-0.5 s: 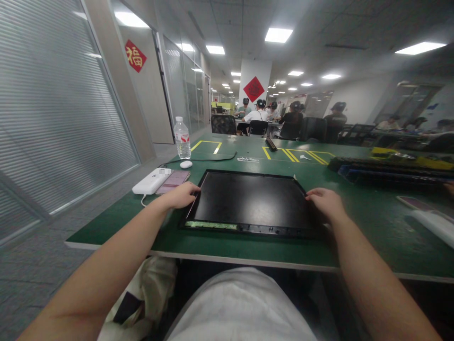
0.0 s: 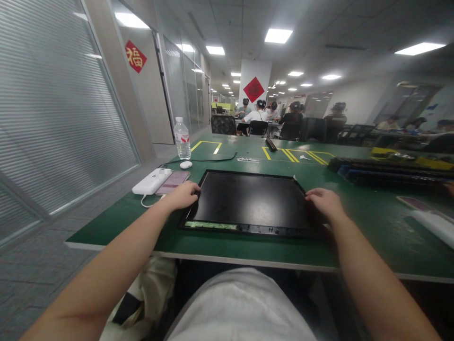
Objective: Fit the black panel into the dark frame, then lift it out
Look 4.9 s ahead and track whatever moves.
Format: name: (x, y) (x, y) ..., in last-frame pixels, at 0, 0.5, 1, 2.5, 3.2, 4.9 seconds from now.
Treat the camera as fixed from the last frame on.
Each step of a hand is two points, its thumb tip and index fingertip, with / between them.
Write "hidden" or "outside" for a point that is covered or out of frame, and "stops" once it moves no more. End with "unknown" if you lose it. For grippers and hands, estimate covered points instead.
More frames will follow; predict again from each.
black panel: (250, 199) (251, 199) (250, 195) (250, 195) (250, 196) (258, 185)
left hand: (195, 197)/(201, 193) (196, 197)/(202, 195) (200, 188)/(199, 181) (202, 181)/(196, 174) (208, 188)/(206, 179) (202, 174)/(204, 167)
right hand: (311, 198)/(306, 197) (311, 201)/(308, 196) (310, 201)/(306, 198) (312, 205)/(304, 200) (309, 203)/(303, 200) (320, 183)/(312, 187)

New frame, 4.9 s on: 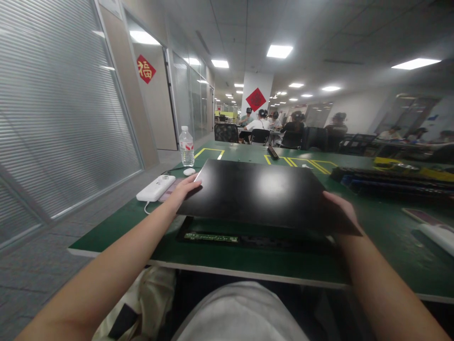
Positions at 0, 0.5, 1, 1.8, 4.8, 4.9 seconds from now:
black panel: (261, 193) (307, 182) (344, 192) (330, 190) (244, 193) (244, 193)
left hand: (205, 182)/(208, 174) (207, 197)/(208, 192) (204, 203)/(209, 197) (205, 204)/(209, 199) (194, 185)/(198, 177) (194, 185)/(198, 177)
right hand: (323, 192)/(315, 197) (349, 193)/(342, 190) (361, 202)/(371, 203) (339, 200)/(344, 198) (314, 199)/(310, 195) (314, 199)/(309, 195)

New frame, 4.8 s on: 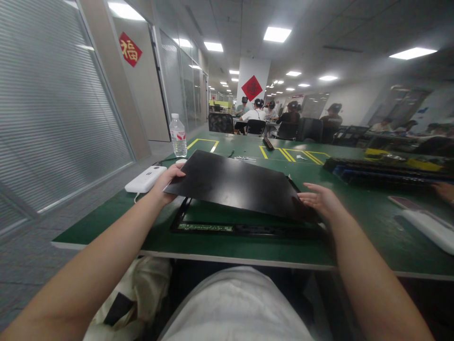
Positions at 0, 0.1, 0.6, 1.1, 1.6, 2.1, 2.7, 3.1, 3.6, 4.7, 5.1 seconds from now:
black panel: (238, 184) (238, 184) (240, 184) (242, 188) (243, 190) (244, 192) stops
left hand: (185, 175)/(189, 167) (186, 176)/(190, 167) (194, 178)/(191, 168) (199, 183)/(194, 173) (201, 185)/(197, 177) (204, 188)/(200, 179) (204, 190)/(201, 181) stops
right hand: (307, 189)/(303, 185) (307, 189)/(302, 185) (308, 190)/(305, 186) (307, 190)/(306, 189) (308, 190)/(305, 189) (308, 191)/(306, 192) stops

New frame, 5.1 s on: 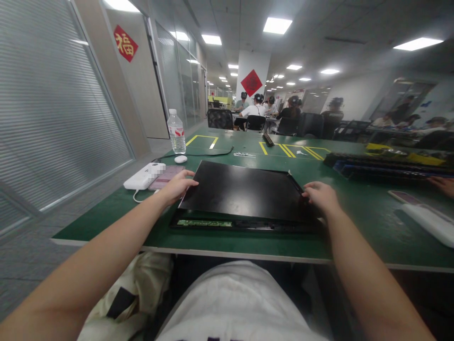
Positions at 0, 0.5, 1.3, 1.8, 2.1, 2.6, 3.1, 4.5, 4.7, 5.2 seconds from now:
left hand: (200, 185)/(196, 176) (200, 182)/(197, 176) (202, 191)/(197, 185) (201, 191)/(197, 187) (200, 191)/(197, 187) (201, 192)/(198, 187) (203, 202)/(206, 186) (194, 217)/(215, 196) (195, 218)/(214, 196) (197, 189)/(198, 185)

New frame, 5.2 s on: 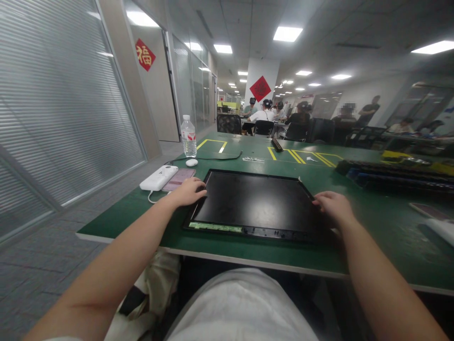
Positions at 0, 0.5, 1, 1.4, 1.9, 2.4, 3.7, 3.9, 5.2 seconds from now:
left hand: (208, 192)/(208, 188) (202, 193)/(209, 188) (202, 193)/(210, 186) (202, 191)/(208, 186) (205, 189)/(209, 185) (200, 190)/(211, 183) (212, 187)/(210, 177) (212, 187)/(211, 177) (214, 182)/(216, 165)

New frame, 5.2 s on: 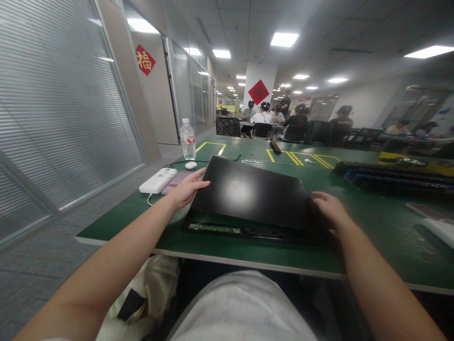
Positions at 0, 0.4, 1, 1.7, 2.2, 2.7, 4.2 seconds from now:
black panel: (255, 193) (255, 192) (263, 185) (291, 180) (338, 186) hidden (327, 181)
left hand: (213, 184)/(214, 168) (213, 182)/(213, 166) (208, 177)/(209, 165) (209, 187)/(210, 179) (209, 196)/(213, 190) (204, 198)/(212, 192) (207, 195)/(214, 194)
right hand: (315, 200)/(311, 195) (311, 198)/(310, 198) (325, 189)/(323, 188) (343, 190)/(347, 187) (361, 196)/(372, 197) unknown

